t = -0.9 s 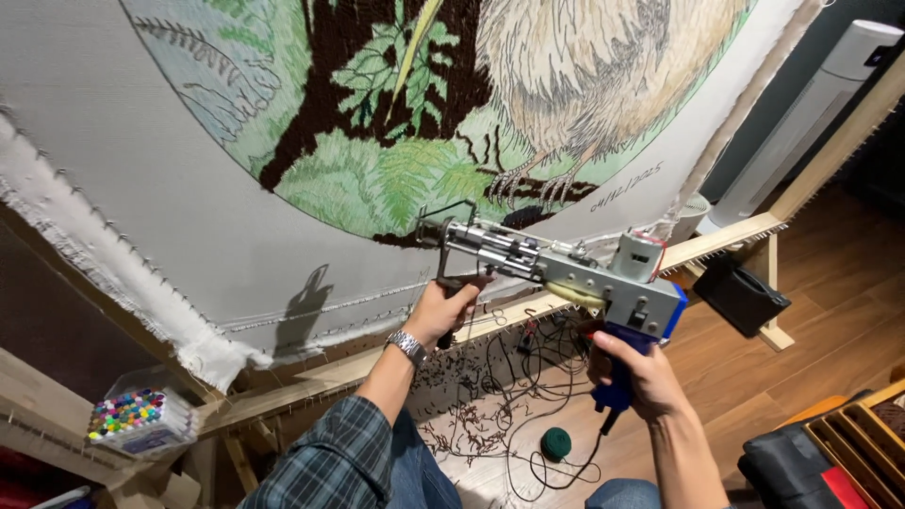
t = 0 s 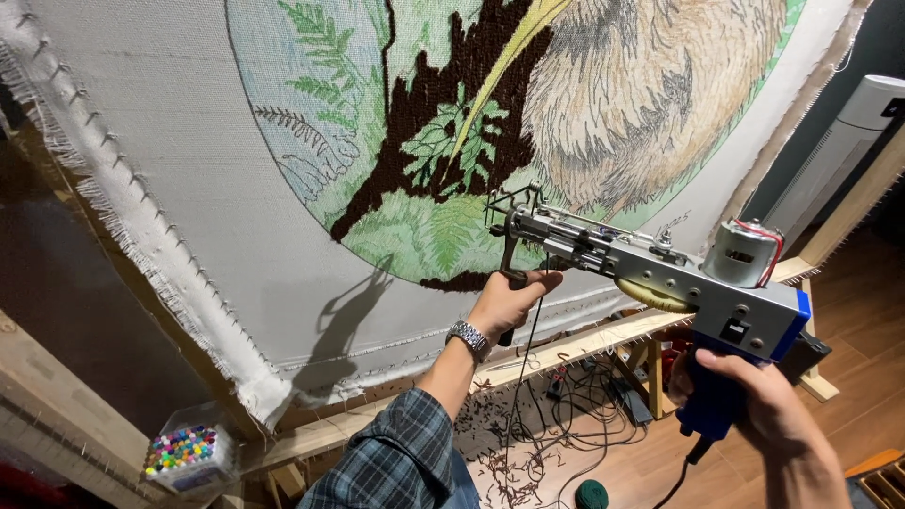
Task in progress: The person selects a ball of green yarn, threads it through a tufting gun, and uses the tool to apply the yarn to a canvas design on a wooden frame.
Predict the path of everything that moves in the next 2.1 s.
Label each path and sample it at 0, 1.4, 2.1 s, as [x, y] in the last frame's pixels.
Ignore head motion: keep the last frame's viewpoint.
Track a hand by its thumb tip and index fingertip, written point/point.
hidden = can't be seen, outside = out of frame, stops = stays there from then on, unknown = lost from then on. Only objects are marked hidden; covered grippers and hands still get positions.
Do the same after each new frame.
silver and blue tufting gun: [662, 283] [613, 259] [580, 245]
left hand: [553, 284]/[550, 291] [518, 248]/[521, 251] [505, 232]/[507, 245]
right hand: [701, 359]/[690, 362] [605, 331]/[624, 346] [568, 314]/[569, 308]

